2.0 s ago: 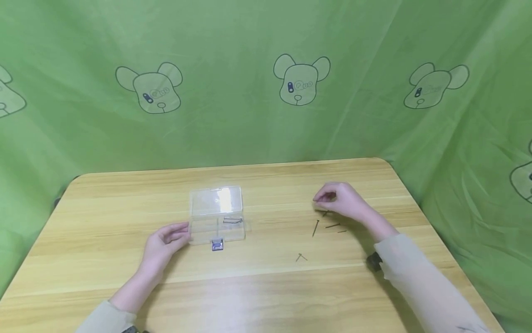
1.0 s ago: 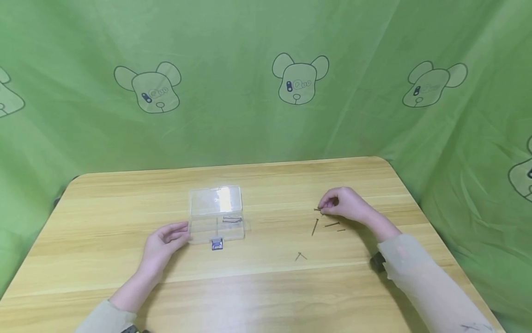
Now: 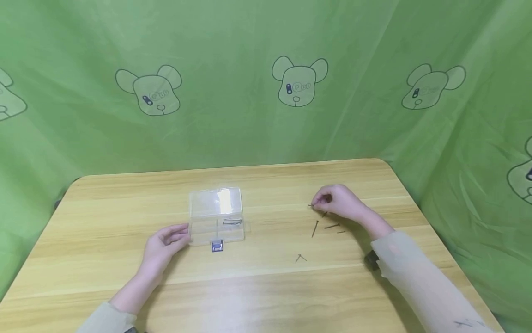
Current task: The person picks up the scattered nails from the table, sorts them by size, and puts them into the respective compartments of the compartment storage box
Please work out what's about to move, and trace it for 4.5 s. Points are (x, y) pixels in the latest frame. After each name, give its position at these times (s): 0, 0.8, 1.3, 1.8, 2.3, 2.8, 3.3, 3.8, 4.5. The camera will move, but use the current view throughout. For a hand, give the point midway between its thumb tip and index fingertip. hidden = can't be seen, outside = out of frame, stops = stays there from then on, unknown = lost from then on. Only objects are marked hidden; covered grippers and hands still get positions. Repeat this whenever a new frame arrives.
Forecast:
long dark nail: (313, 205) (276, 200) (254, 204) (236, 211) (229, 218) (229, 221) hidden hidden hidden
right hand: (326, 205) (289, 201) (268, 203) (251, 210) (243, 218) (242, 219) (246, 216) (266, 205) (298, 199)

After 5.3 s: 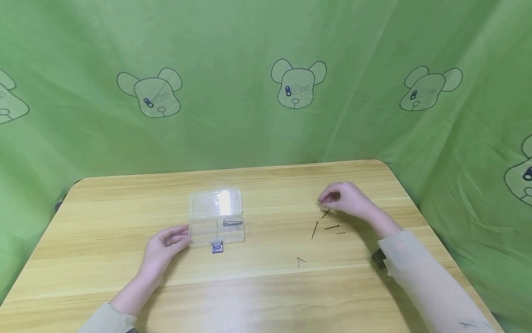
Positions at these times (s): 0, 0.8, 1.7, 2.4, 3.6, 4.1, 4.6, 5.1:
long dark nail: (326, 214) (326, 213) (320, 210) (290, 200) (238, 208) (230, 217) (229, 221) hidden
right hand: (333, 204) (341, 210) (337, 209) (307, 200) (257, 206) (247, 214) (245, 218) (252, 213)

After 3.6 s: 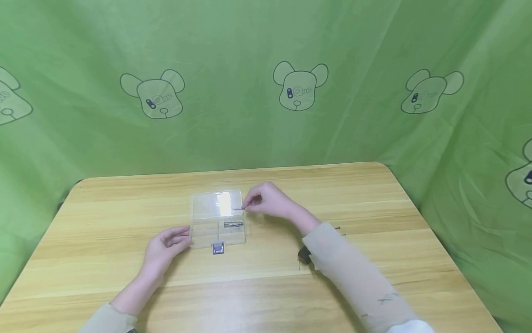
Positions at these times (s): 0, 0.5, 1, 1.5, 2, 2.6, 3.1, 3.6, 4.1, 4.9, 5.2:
long dark nail: (239, 209) (231, 219) (230, 222) hidden hidden hidden hidden hidden hidden hidden hidden
right hand: (258, 208) (248, 216) (246, 220) (253, 214) (271, 206) (298, 204) (314, 211) (326, 219) (328, 224) stops

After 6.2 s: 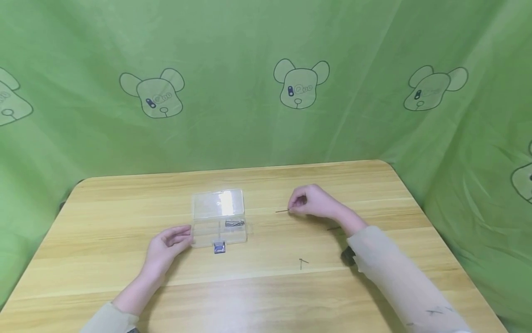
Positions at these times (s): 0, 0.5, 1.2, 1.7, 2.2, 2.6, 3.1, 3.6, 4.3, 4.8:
long dark nail: (283, 211) (263, 209) (240, 212) (233, 220) (231, 221) (230, 221) hidden hidden hidden hidden
right hand: (302, 210) (283, 207) (261, 210) (253, 217) (250, 218) (249, 219) (261, 212) (281, 208) (311, 208) (334, 211)

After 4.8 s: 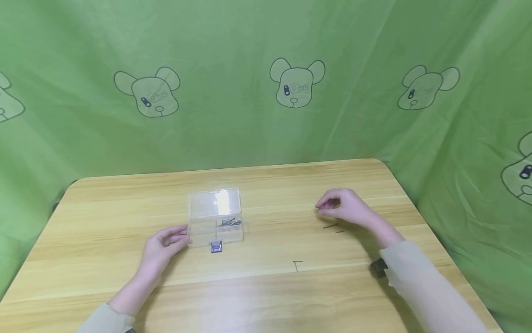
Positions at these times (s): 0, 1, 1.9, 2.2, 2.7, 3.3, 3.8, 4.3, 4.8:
long dark nail: (330, 226) (329, 226) (327, 225) (322, 221) (302, 213) (271, 207) (251, 208) (236, 214) (229, 220)
right hand: (330, 209) (346, 223) (345, 224) (339, 220) (319, 213) (289, 207) (270, 206) (256, 211) (248, 217)

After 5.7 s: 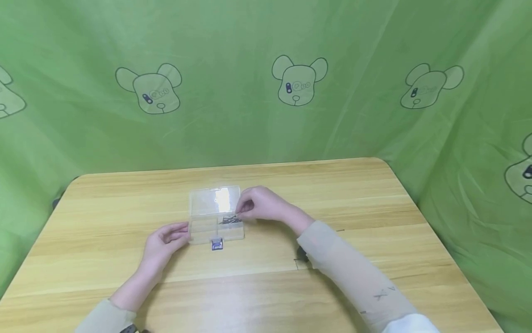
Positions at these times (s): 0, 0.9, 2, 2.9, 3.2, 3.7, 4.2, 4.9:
short thin nail: (341, 230) (341, 230) (341, 230) (341, 230) (341, 230) (340, 231) (341, 229) (329, 222)
right hand: (252, 214) (286, 211) (335, 214) (351, 225) (353, 228) (353, 229) (353, 228) (343, 221)

